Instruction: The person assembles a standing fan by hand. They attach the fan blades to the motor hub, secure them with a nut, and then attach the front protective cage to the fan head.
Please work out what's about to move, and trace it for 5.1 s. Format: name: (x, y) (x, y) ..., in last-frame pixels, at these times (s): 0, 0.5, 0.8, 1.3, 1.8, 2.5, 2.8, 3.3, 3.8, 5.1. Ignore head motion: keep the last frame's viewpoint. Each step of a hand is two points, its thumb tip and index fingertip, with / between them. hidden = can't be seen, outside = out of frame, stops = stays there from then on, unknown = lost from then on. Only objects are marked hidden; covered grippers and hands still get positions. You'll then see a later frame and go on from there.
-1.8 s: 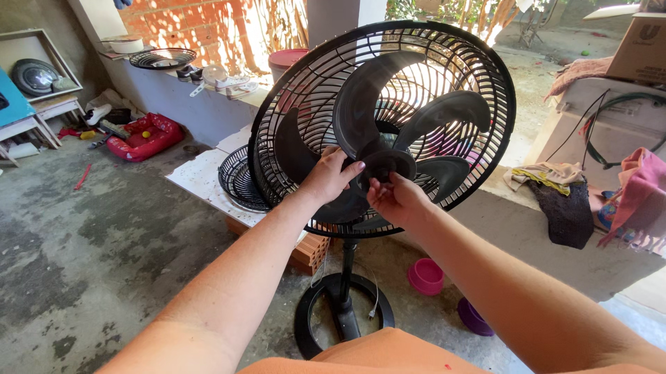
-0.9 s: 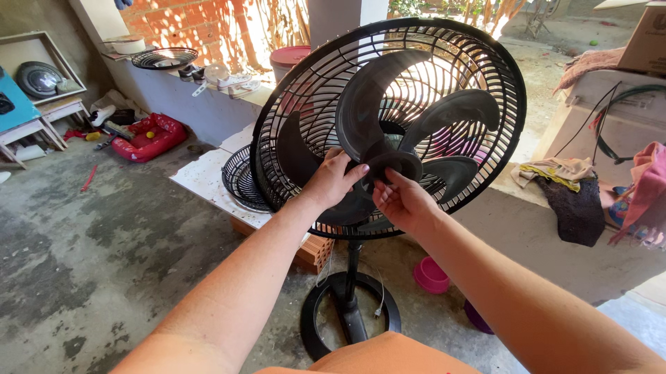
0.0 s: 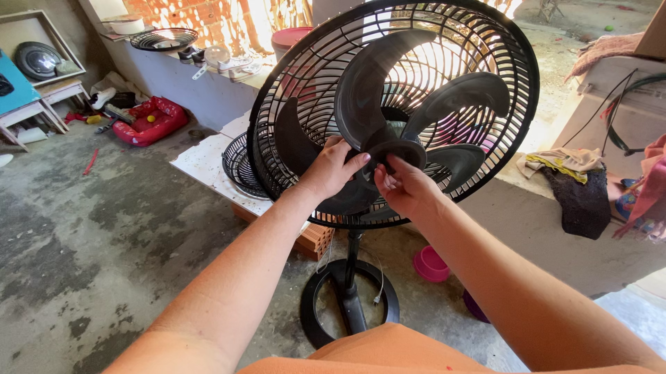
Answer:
left hand: (368, 154)/(360, 144) (366, 155)/(360, 145) (367, 154)/(361, 143) (368, 154)/(361, 142) (370, 155)/(365, 144) (370, 154)/(363, 143) (367, 157)/(362, 144) (377, 163)/(372, 166) (334, 198)/(352, 147) (372, 155)/(356, 150)
right hand: (392, 154)/(387, 161) (402, 159)/(395, 161) (402, 160)/(391, 163) (403, 160)/(394, 161) (387, 155)/(385, 160) (402, 160)/(390, 165) (396, 156)/(384, 162) (393, 156)/(382, 164) (394, 159)/(381, 170) (397, 156)/(382, 174)

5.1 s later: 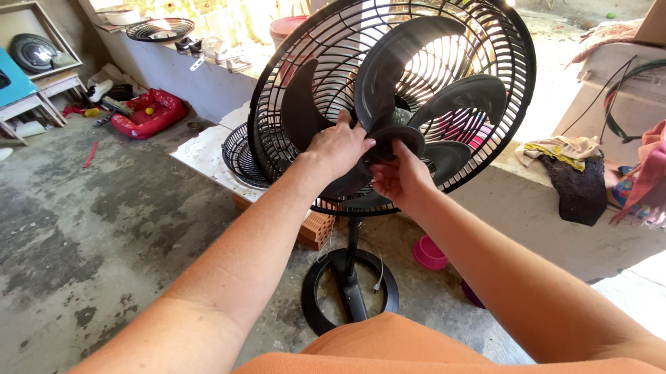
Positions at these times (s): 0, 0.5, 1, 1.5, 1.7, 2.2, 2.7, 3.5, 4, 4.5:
right hand: (398, 142)/(382, 160) (384, 146)/(381, 148) (390, 146)/(384, 150) (392, 149)/(388, 151) (392, 147)/(388, 149) (399, 147)/(381, 151) (396, 145)/(378, 150) (398, 145)/(381, 153) (396, 145)/(374, 153) (400, 149)/(386, 157)

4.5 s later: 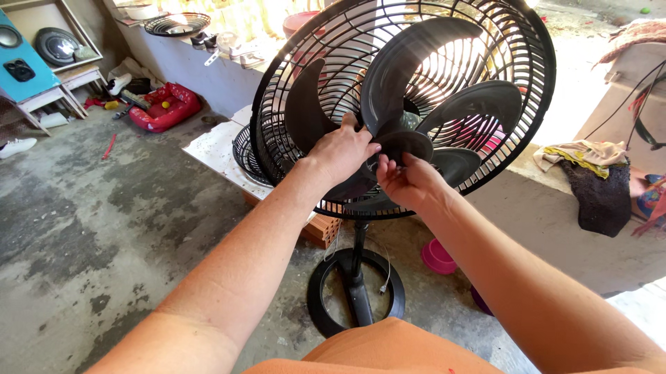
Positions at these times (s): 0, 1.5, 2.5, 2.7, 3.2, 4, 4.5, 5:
right hand: (408, 153)/(393, 161) (400, 148)/(394, 152) (404, 149)/(403, 157) (399, 150)/(398, 152) (409, 150)/(398, 156) (405, 150)/(402, 152) (406, 151)/(401, 155) (409, 151)/(406, 149)

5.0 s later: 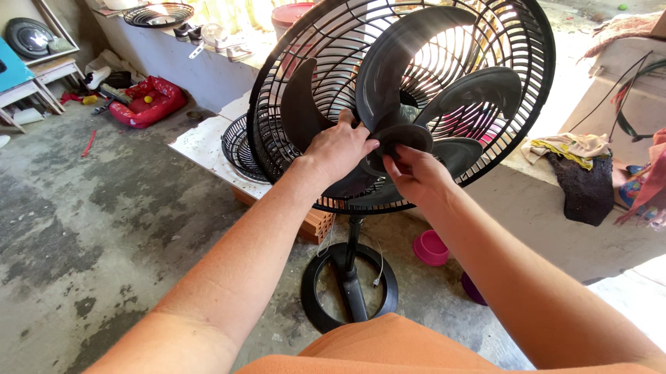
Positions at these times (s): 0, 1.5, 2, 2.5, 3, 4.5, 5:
right hand: (403, 145)/(400, 143) (407, 151)/(388, 158) (398, 141)/(392, 158) (407, 147)/(384, 162) (406, 149)/(385, 157) stops

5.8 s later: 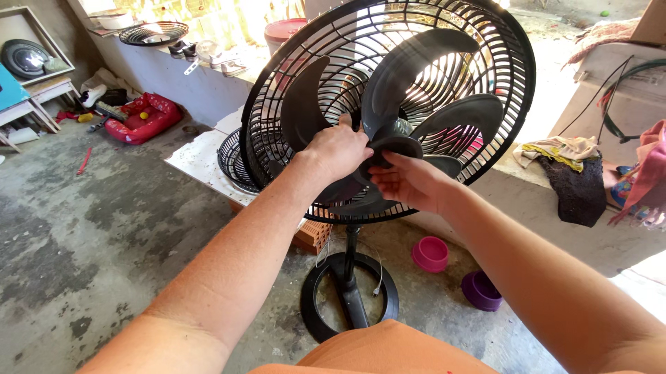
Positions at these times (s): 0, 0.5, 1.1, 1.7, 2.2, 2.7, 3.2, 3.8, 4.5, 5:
left hand: (372, 153)/(356, 146) (371, 153)/(354, 135) (373, 154)/(357, 144) (369, 150)/(354, 142) (369, 155)/(350, 146) (367, 153)/(354, 136) (365, 152)/(352, 138) (366, 156)/(352, 144) (384, 146)/(387, 127) (331, 181)/(342, 141)

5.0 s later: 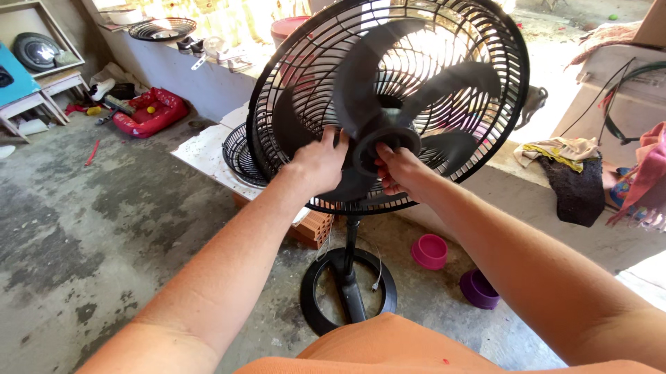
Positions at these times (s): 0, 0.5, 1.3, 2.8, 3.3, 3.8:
left hand: (328, 172)/(340, 133) (374, 119)/(397, 83) (344, 162)/(355, 106) (346, 164)/(356, 108) (342, 178)/(337, 154) (340, 163)/(345, 115)
right hand: (379, 144)/(379, 168) (378, 145)/(379, 169) (379, 142)/(379, 167) (381, 141)/(385, 166) (379, 148)/(391, 163) (376, 151)/(377, 151)

